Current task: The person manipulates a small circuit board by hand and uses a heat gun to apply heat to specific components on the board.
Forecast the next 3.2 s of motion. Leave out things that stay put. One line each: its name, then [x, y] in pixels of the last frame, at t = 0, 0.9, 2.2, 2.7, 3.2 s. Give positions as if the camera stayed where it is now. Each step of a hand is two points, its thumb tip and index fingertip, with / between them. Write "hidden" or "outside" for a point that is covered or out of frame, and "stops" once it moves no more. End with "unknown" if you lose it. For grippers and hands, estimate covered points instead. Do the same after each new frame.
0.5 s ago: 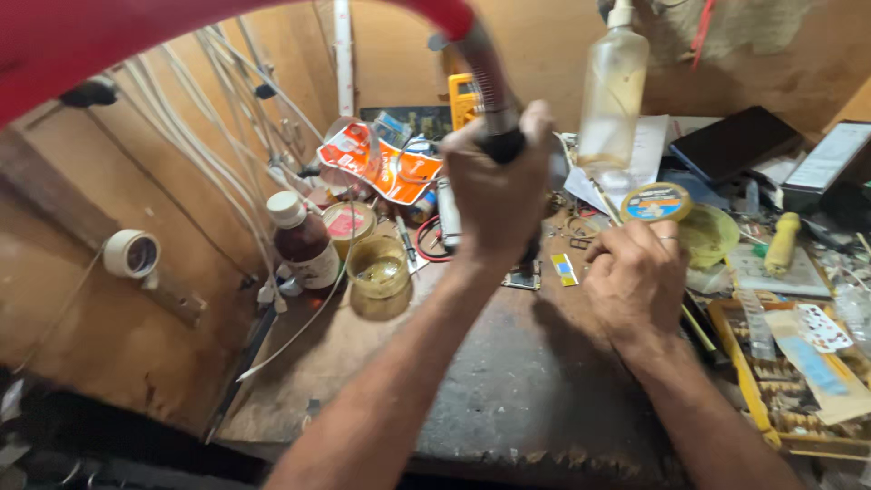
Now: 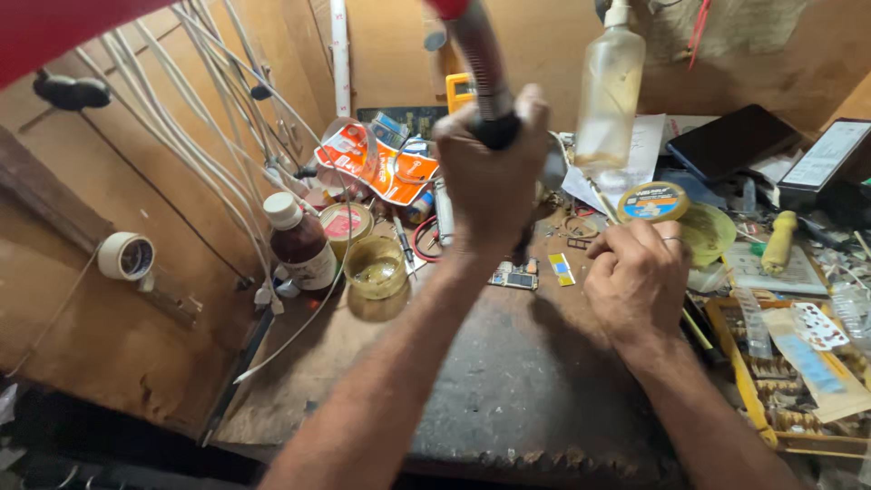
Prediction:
heat gun with red hose: [495, 131] [494, 148] [496, 132] [455, 141] [481, 139]
left hand: [530, 97]/[530, 141] [535, 108]/[527, 155] [539, 90]/[541, 137] [507, 100]/[502, 147] [516, 101]/[516, 143]
right hand: [609, 253]/[596, 257] [612, 248]/[602, 250] [613, 249]/[603, 251] [616, 247]/[606, 246] [619, 244]/[610, 237]

